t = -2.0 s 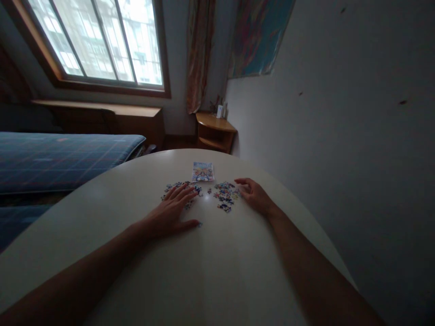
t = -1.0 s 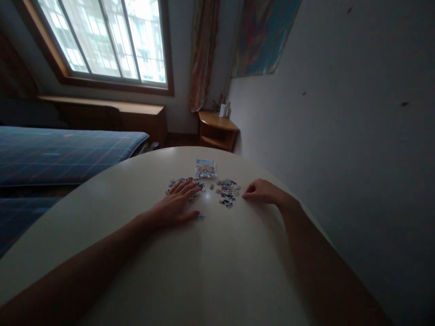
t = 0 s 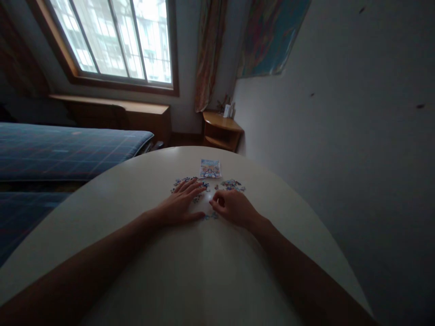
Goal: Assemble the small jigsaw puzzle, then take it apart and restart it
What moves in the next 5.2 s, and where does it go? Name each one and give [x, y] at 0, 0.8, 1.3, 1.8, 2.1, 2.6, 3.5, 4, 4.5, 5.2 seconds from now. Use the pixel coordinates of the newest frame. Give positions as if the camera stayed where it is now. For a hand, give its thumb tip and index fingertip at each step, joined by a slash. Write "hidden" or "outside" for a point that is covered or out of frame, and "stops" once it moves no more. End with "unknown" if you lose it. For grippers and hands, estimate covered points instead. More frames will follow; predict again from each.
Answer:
left hand: [204, 215]/[207, 189] [202, 212]/[205, 189] [203, 214]/[206, 190] [203, 214]/[206, 191] [203, 214]/[206, 191] [203, 214]/[205, 192] [192, 191]/[195, 186] [189, 211]/[190, 212] [190, 223]/[200, 217] [188, 222]/[196, 213]
right hand: [214, 205]/[214, 206] [214, 217]/[207, 208] [215, 216]/[206, 206] [213, 217]/[203, 205] [213, 218]/[210, 210] [211, 219]/[212, 214] [234, 181]/[233, 183] [251, 190]/[249, 186] [239, 195]/[236, 192] [213, 237]/[213, 234]

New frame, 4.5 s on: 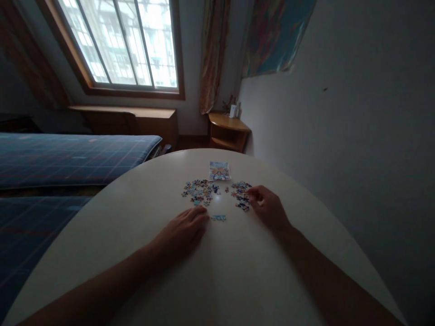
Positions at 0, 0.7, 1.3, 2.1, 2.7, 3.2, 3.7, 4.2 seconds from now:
light blue jigsaw piece: [197, 204] [197, 204] [197, 205] [197, 206] [201, 215] [206, 219] stops
left hand: [202, 227]/[211, 220] [200, 225]/[207, 216] [193, 214]/[198, 203] [192, 209]/[196, 204] [197, 214]/[201, 213] [201, 218]/[204, 219] [201, 218]/[204, 218] [203, 220]/[205, 223]
right hand: [251, 198]/[247, 195] [226, 241]/[226, 239] [225, 242]/[225, 238] [225, 242]/[226, 238] [225, 224]/[221, 219] [224, 226]/[215, 218] [222, 233]/[213, 220] [223, 234]/[212, 220]

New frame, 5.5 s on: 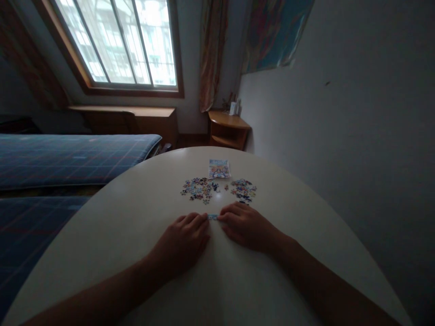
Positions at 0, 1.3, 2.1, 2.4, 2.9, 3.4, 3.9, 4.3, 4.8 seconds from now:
right hand: [224, 227]/[218, 221] [225, 227]/[222, 224] [224, 227]/[222, 224] [224, 227]/[222, 226] [221, 238]/[216, 233] [220, 243]/[213, 234] stops

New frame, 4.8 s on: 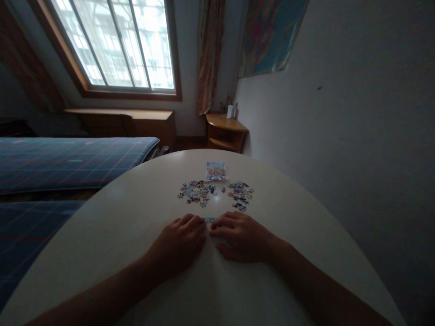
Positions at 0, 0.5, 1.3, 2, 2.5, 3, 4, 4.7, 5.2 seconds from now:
right hand: [218, 247]/[211, 237] [218, 247]/[211, 237] [218, 247]/[211, 237] [218, 247]/[211, 237] [218, 246]/[211, 237] [218, 247]/[211, 237] [219, 189]/[214, 181] [225, 189]/[225, 192] [221, 204]/[222, 205]

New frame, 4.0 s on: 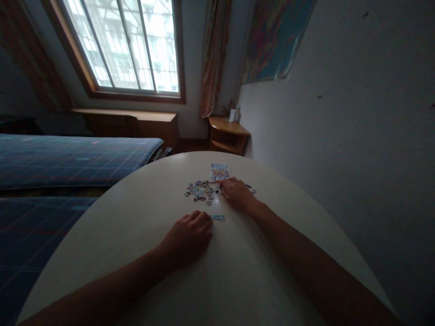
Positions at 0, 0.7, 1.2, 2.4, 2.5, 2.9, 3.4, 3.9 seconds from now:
light blue jigsaw piece: hidden [226, 189] hidden [231, 224] stops
left hand: [209, 234]/[211, 228] [209, 233]/[212, 228] [209, 233]/[213, 226] [213, 238]/[221, 226] stops
right hand: [223, 189]/[218, 182] [229, 189]/[228, 192] [225, 204]/[226, 205] [232, 226]/[231, 223] [232, 226]/[231, 224] [231, 225]/[229, 223] stops

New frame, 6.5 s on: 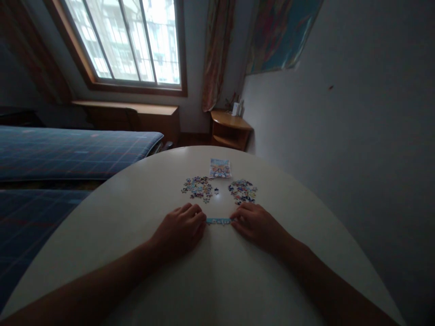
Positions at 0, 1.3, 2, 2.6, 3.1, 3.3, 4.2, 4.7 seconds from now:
left hand: [203, 222]/[202, 225] [200, 215]/[196, 200] [199, 215]/[198, 202] [208, 230]/[215, 229] [207, 228]/[213, 227] [205, 224]/[209, 224] [204, 223]/[211, 223] [206, 224]/[212, 224]

